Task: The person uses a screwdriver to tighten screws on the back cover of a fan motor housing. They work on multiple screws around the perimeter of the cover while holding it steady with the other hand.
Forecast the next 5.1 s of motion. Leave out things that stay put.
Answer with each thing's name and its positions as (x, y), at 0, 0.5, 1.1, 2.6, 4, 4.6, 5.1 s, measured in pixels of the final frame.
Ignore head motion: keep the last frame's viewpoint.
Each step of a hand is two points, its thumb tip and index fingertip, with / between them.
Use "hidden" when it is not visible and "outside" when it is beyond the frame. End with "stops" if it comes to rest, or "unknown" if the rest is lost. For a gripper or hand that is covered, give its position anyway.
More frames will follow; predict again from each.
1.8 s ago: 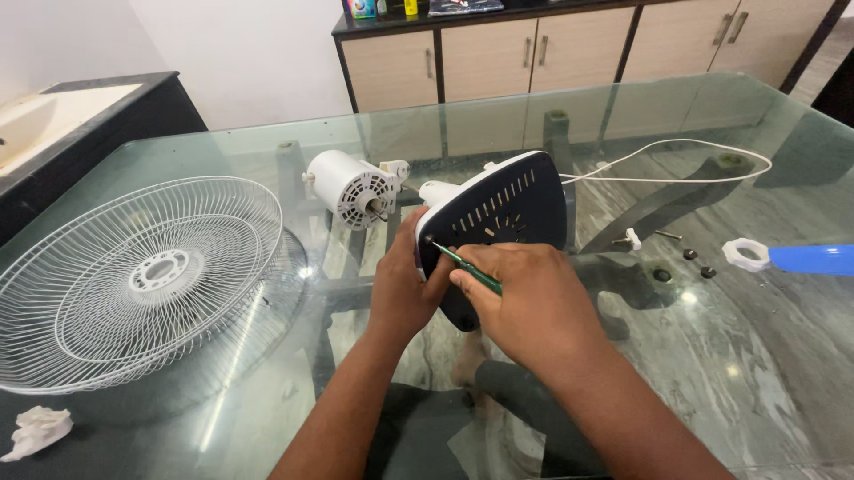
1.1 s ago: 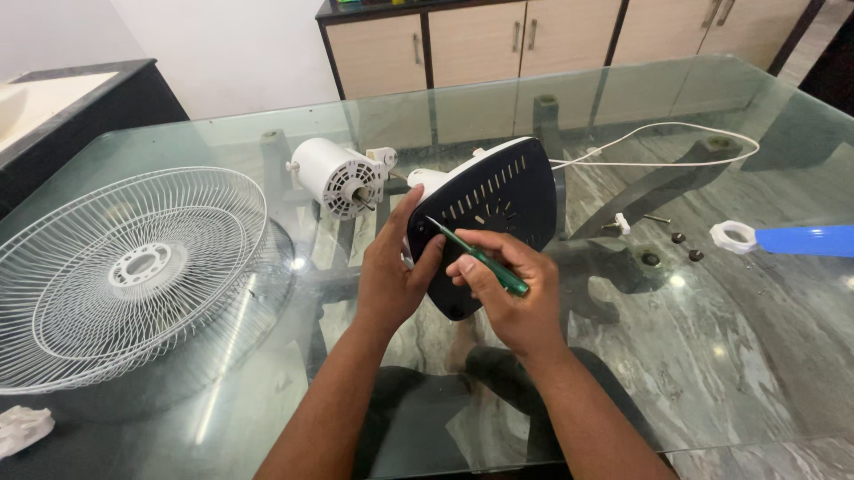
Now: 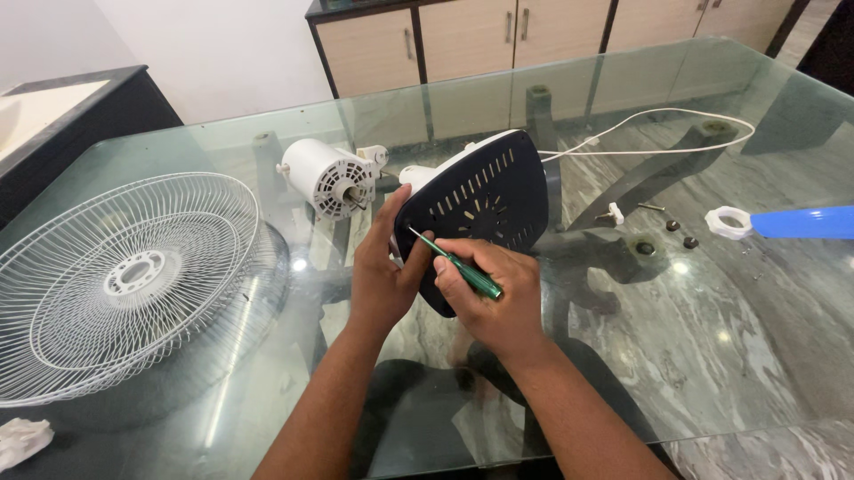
green-handled screwdriver: (459, 265) (454, 263) (455, 263) (436, 252) (448, 254) (440, 242) (445, 242)
white fan body with black base cover: (475, 207) (471, 209) (471, 209) (458, 211) stops
left hand: (430, 239)/(403, 189) (428, 240)/(402, 188) (429, 241)/(401, 187) (396, 222)/(361, 184) (401, 227)/(395, 209) (393, 227)/(387, 209) (395, 227)/(387, 207)
right hand: (439, 260)/(437, 242) (438, 262)/(436, 244) (440, 261)/(440, 245) (421, 249)/(424, 237) (430, 250)/(437, 234) (448, 238)/(453, 238) (439, 246)/(467, 230)

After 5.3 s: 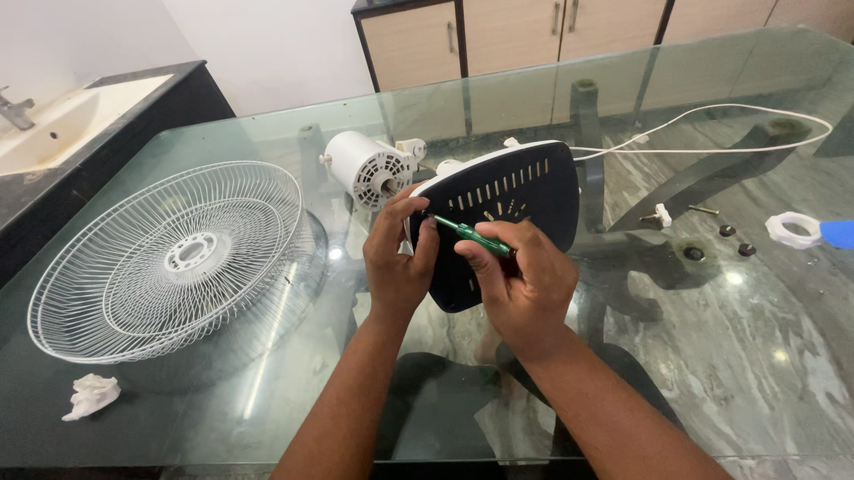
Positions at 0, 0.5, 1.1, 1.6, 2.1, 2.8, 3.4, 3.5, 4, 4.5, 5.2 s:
green-handled screwdriver: (472, 236) (468, 239) (456, 235) (478, 219) (460, 230) (461, 231) (464, 240) (464, 240) (465, 243) (463, 238) (467, 223)
right hand: (464, 249)/(484, 231) (459, 252)/(490, 212) (471, 248)/(474, 236) (495, 225)/(511, 207) (473, 244)/(480, 234) (476, 249)/(484, 232) (469, 253)/(493, 239) (466, 256)/(492, 245) (476, 258)/(489, 248) (459, 266)/(482, 244) (481, 237)/(498, 229)

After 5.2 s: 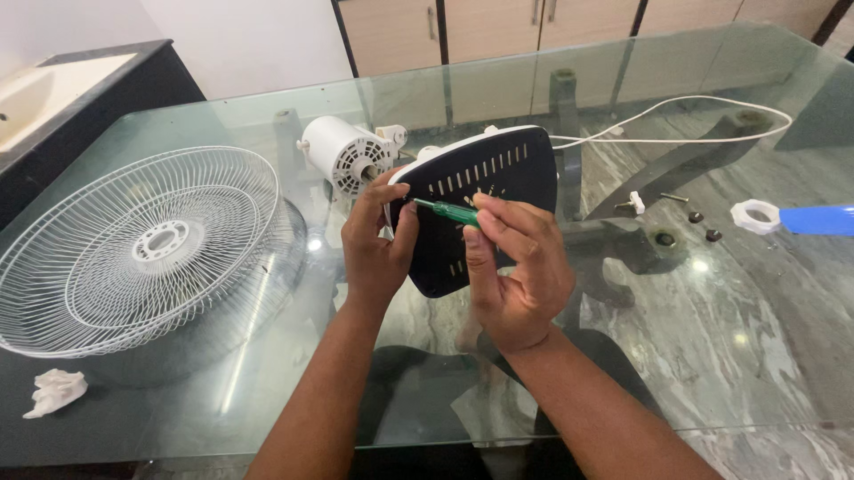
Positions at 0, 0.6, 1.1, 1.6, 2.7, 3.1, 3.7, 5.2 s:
green-handled screwdriver: (451, 212) (451, 217) (445, 224) (440, 220) (443, 225) (438, 229) (442, 224) (439, 232)
right hand: (466, 226)/(483, 218) (466, 227)/(484, 227) (449, 247)/(470, 240) (450, 241)/(464, 238) (449, 243)/(467, 226) (440, 252)/(462, 238) (456, 241)/(469, 234) (453, 250)/(471, 245)

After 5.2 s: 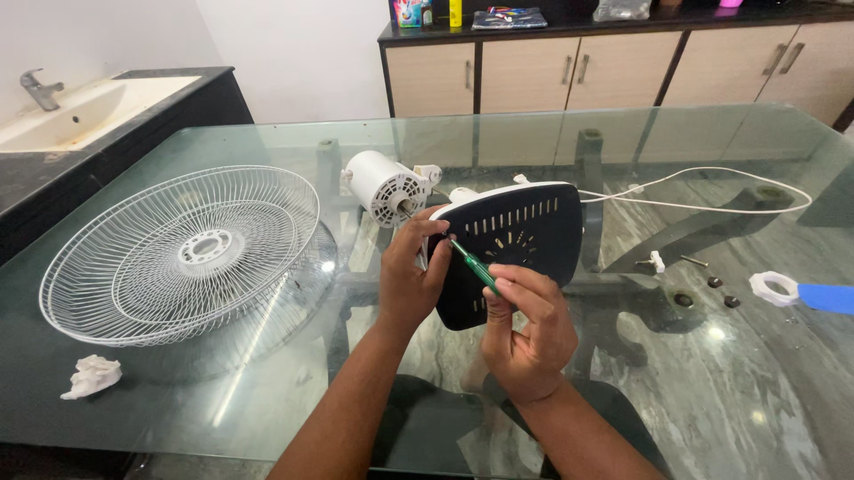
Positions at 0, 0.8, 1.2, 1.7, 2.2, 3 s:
right hand: (488, 285)/(507, 282) (478, 287)/(496, 281) (480, 288)/(493, 282) (478, 287)/(491, 281) (478, 294)/(481, 283) (484, 283)/(500, 274)

